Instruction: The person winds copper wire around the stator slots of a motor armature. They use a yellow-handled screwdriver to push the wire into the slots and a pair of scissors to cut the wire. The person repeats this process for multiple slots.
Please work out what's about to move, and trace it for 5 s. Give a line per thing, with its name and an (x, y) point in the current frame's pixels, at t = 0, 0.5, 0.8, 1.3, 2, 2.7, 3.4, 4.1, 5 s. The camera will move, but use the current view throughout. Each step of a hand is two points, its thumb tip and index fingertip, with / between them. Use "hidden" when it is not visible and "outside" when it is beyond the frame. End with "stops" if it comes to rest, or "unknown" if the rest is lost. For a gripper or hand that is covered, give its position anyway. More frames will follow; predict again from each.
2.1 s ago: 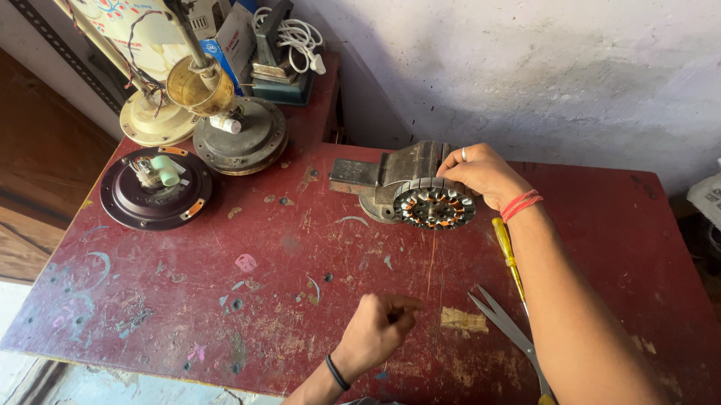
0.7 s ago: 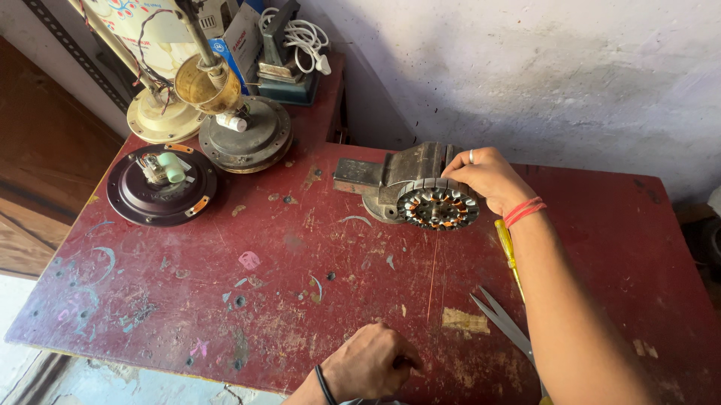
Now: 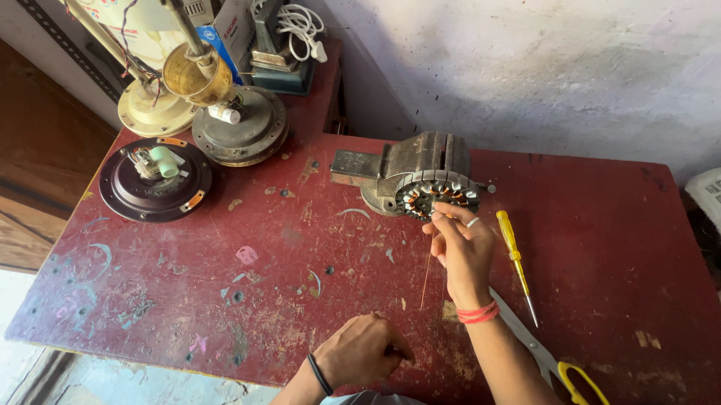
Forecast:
yellow-handled screwdriver: (516, 260) (516, 260) (516, 260) (521, 258) (566, 181) (521, 140) (456, 148) (500, 90) (446, 99)
thin copper wire: (428, 268) (416, 271) (412, 245) (393, 233) (383, 227) stops
left hand: (396, 355)/(411, 360) (390, 262)/(405, 245) (414, 234)/(426, 230) (372, 251)/(383, 251) (344, 234)/(362, 226) (340, 225)/(360, 218) stops
right hand: (438, 219)/(436, 210) (401, 320)/(397, 318) (390, 337)/(387, 331) (524, 289)/(534, 281) (528, 211)/(533, 203) (485, 160)/(486, 155) (444, 170)/(447, 163) (473, 120)/(474, 117) (441, 129)/(442, 131)

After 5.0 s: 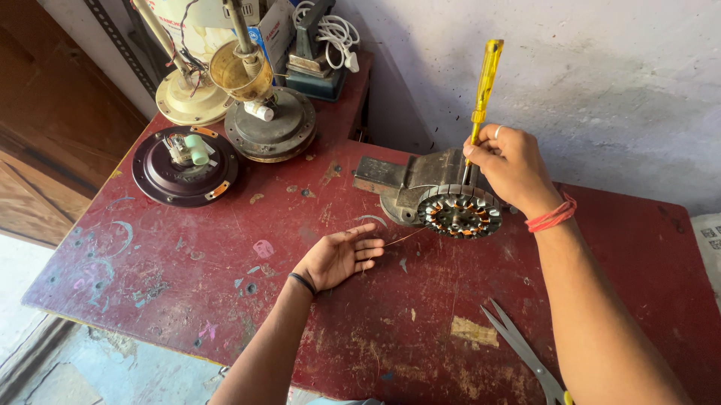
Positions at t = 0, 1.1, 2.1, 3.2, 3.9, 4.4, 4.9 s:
yellow-handled screwdriver: (478, 119) (472, 126) (477, 170) (540, 269) (523, 265) stops
thin copper wire: (402, 237) (401, 238) (402, 240) (397, 269) (439, 290) (447, 266) (446, 261)
left hand: (355, 229)/(375, 225) (355, 229)/(376, 226) (355, 229)/(376, 225) (370, 289)/(385, 292) (399, 364)/(420, 369) (404, 281)/(434, 268) (445, 247)/(450, 235)
right hand: (468, 147)/(468, 149) (464, 158)/(463, 156) (465, 185)/(468, 182) (527, 291)/(528, 294) (489, 248)/(481, 251) (452, 270)/(449, 263) (449, 275)/(444, 274)

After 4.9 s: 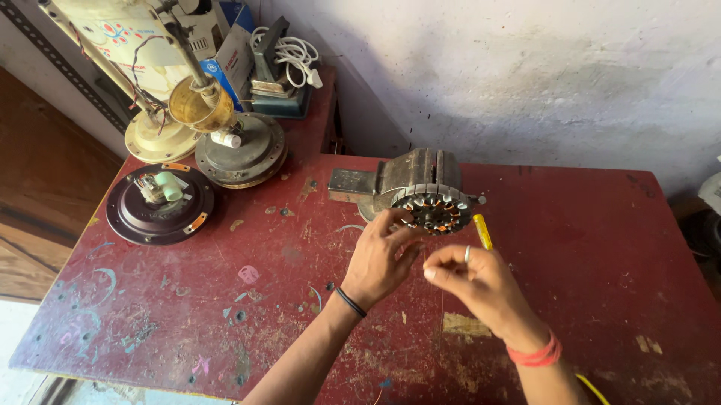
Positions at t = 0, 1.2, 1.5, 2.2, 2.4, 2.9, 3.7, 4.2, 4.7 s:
thin copper wire: (426, 261) (424, 226) (425, 224) (422, 223) (424, 224) (426, 242) (427, 272) (426, 284) (424, 279)
left hand: (423, 247)/(427, 234) (425, 218)/(435, 221) (422, 216)/(434, 219) (427, 222)/(434, 216) (431, 226)/(437, 223) (429, 238)/(442, 249) (424, 302)/(423, 323) (419, 325)/(425, 333) (392, 332)/(412, 321)
right hand: (429, 275)/(425, 274) (445, 176)/(447, 172) (444, 176)/(442, 175) (446, 178)/(432, 180) (443, 175)/(431, 181) (439, 169)/(434, 183) stops

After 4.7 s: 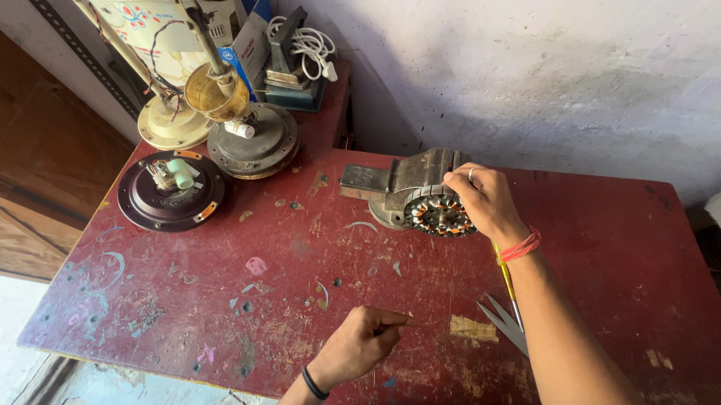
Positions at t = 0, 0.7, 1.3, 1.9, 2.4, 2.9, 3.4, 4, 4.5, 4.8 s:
thin copper wire: (429, 281) (430, 286) (425, 303) (433, 233) (437, 233) (433, 238) (435, 261) (435, 259) (435, 248) (438, 246)
left hand: (394, 333)/(415, 322) (382, 376)/(407, 379) (427, 254)/(447, 233) (427, 223)/(442, 232) (436, 226)/(448, 234) (434, 231)/(436, 220) (443, 263)/(440, 243) (444, 269)/(445, 254) (440, 244)/(414, 197) (444, 244)/(424, 196)
right hand: (452, 175)/(448, 184) (446, 229)/(443, 222) (422, 314)/(418, 314) (457, 191)/(456, 183) (463, 180)/(451, 179) (453, 181)/(444, 184) (449, 178)/(448, 184) (437, 193)/(434, 188) (448, 177)/(444, 182) (445, 177)/(444, 179)

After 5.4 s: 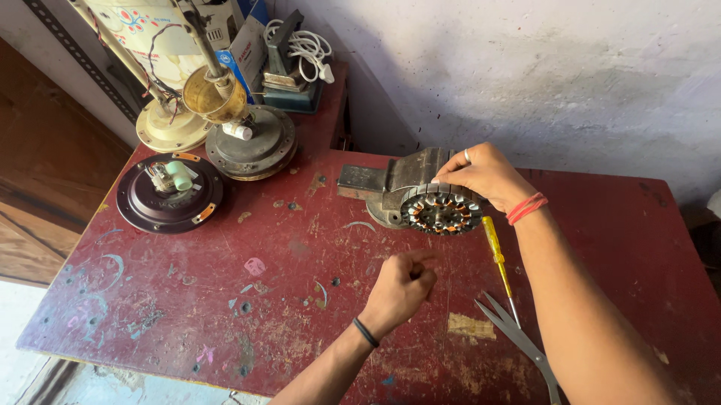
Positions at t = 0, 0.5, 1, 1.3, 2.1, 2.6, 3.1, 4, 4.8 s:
thin copper wire: (431, 253) (427, 271) (424, 249) (441, 233) (452, 252) (435, 267) (412, 292) (414, 275) (419, 276)
left hand: (426, 273)/(437, 252) (425, 305)/(440, 292) (421, 254)/(401, 207) (428, 210)/(428, 176) (418, 205)/(427, 190) (423, 212)/(429, 186) (436, 207)/(433, 187) (343, 230)/(344, 219) (297, 210)/(287, 213)
right hand: (440, 181)/(441, 181) (439, 183)/(440, 182) (483, 223)/(482, 224) (446, 227)/(452, 220) (456, 252)/(458, 245) (438, 277)/(430, 267) (408, 318)/(402, 314) (414, 264)/(409, 265) (497, 301)/(509, 295)

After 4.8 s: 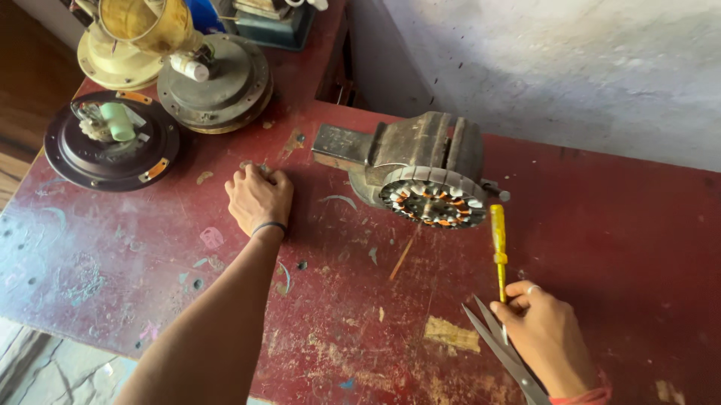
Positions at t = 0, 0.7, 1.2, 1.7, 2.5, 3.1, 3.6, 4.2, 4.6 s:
yellow-handled screwdriver: (500, 261) (560, 219) (500, 153) (464, 149) (493, 158) (486, 160) (547, 224) (509, 272) hidden
thin copper wire: (400, 261) (400, 261) (400, 261) (400, 261) (400, 261) (400, 261) (400, 261) (400, 261) (385, 289)
right hand: (491, 303)/(506, 297) (469, 209)/(475, 196) (450, 173)/(462, 175) (433, 173)/(442, 171) (452, 177)/(455, 172) (448, 178)/(450, 175) (518, 256)/(515, 259) (507, 279)/(521, 285) (422, 195)/(418, 194)

